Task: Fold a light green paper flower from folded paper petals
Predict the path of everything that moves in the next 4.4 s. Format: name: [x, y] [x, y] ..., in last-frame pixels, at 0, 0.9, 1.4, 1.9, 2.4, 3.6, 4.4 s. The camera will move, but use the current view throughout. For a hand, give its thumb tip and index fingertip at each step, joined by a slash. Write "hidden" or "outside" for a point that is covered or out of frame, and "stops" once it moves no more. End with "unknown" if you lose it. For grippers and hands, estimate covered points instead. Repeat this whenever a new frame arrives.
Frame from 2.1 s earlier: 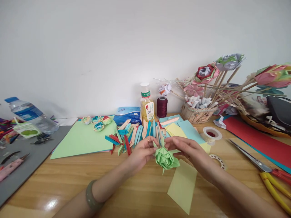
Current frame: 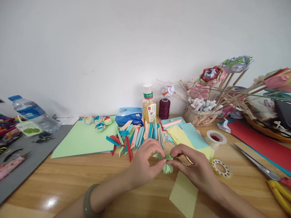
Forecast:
light green paper flower: [167, 165] [167, 170] [167, 171] [165, 170] [167, 167] [165, 148] [164, 149]
left hand: [164, 159]/[165, 160] [169, 160]/[164, 156] [168, 160]/[163, 155] [167, 159]/[161, 155] [163, 157]/[162, 153] [160, 151]/[157, 153] [155, 146]/[150, 150]
right hand: [168, 159]/[173, 160] [166, 158]/[170, 158] [165, 158]/[169, 159] [163, 159]/[168, 160] [170, 155]/[170, 159] [167, 152]/[170, 159] [173, 149]/[175, 157]

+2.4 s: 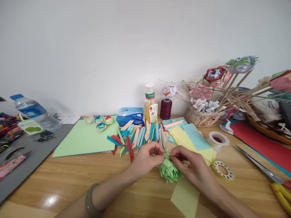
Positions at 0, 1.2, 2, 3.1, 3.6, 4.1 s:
light green paper flower: [169, 168] [167, 149] [166, 151] [172, 171] [173, 170] [169, 166]
left hand: [165, 158]/[163, 154] [162, 152]/[158, 154] [157, 148]/[152, 152] [172, 162]/[167, 155] [174, 166]/[170, 158] [168, 160]/[171, 156]
right hand: [172, 156]/[172, 160] [169, 153]/[172, 160] [175, 151]/[177, 159] [171, 155]/[167, 153] [176, 160]/[170, 158] [175, 160]/[165, 155]

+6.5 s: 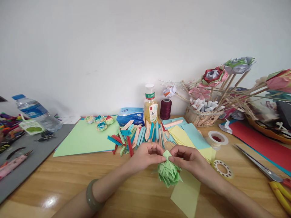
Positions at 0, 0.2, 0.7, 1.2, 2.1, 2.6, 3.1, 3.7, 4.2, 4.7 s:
light green paper flower: [169, 171] [169, 173] [170, 175] [167, 174] [162, 150] [162, 151] [163, 149] [166, 143] [165, 151] [164, 152]
left hand: [170, 160]/[163, 157] [171, 162]/[165, 158] [170, 164]/[165, 159] [165, 162]/[163, 160] [168, 159]/[162, 135] [171, 162]/[163, 144] [170, 163]/[166, 142] [161, 147]/[161, 133] [163, 146]/[170, 142] [162, 145]/[168, 143]
right hand: [167, 159]/[171, 161] [166, 164]/[170, 161] [166, 164]/[173, 162] [167, 162]/[172, 164] [169, 149]/[175, 157] [170, 151]/[175, 159] [170, 149]/[174, 156] [172, 150]/[174, 155] [171, 151]/[173, 160] [169, 152]/[172, 161]

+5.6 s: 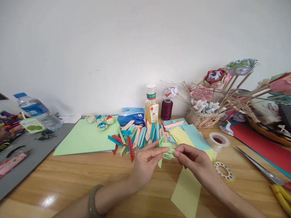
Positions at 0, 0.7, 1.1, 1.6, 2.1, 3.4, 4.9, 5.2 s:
light green paper flower: [167, 151] [168, 156] [170, 158] [171, 169] [173, 170] [171, 171] [171, 165] [166, 154]
left hand: [162, 152]/[168, 147] [164, 151]/[168, 150] [166, 151]/[170, 151] [171, 156]/[171, 162] [173, 159]/[174, 162] [173, 161]/[167, 156] [173, 158]/[172, 151] [175, 170]/[168, 146]
right hand: [172, 150]/[175, 160] [174, 149]/[178, 159] [180, 147]/[178, 150] [171, 158]/[167, 153] [170, 157]/[166, 151] [169, 158]/[172, 159] [181, 156]/[176, 159] [182, 156]/[177, 153]

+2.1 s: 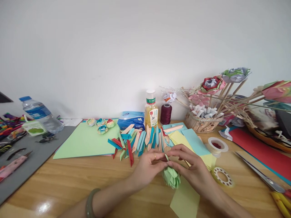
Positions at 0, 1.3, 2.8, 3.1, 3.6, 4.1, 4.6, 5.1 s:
light green paper flower: [171, 175] [169, 176] [169, 170] [165, 158] [161, 158] [160, 159] [168, 168] [168, 169]
left hand: [171, 163]/[172, 166] [171, 165]/[165, 160] [170, 162]/[170, 156] [173, 175]/[166, 151] [162, 162]/[160, 151] [166, 167]/[159, 156] [174, 191]/[168, 156] [163, 150]/[165, 154]
right hand: [168, 161]/[164, 155] [167, 162]/[170, 163] [179, 161]/[174, 164] [180, 160]/[175, 158] [167, 158]/[172, 166] [166, 161]/[171, 168] [175, 156]/[168, 150] [169, 162]/[167, 160]

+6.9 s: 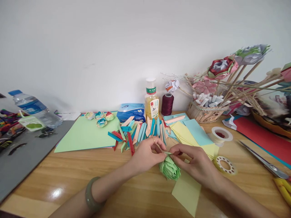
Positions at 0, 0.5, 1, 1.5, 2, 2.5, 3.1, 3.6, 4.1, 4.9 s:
light green paper flower: [170, 167] [171, 161] [163, 148] [164, 150] [163, 150] [176, 164] [174, 171] [169, 169] [167, 168] [170, 162]
left hand: [167, 156]/[165, 151] [166, 143]/[167, 146] [173, 160]/[163, 128] [175, 169]/[162, 138] [175, 168]/[160, 135] [174, 187]/[178, 149] [172, 157]/[169, 157] [172, 156]/[165, 153] [166, 158]/[162, 155] [173, 157]/[175, 145]
right hand: [171, 155]/[169, 157] [176, 151]/[172, 152] [175, 147]/[175, 152] [169, 153]/[174, 161] [168, 154]/[175, 160] [173, 148]/[176, 151] [170, 155]/[176, 156] [168, 158]/[172, 155] [168, 157]/[171, 157] [180, 149]/[177, 155]

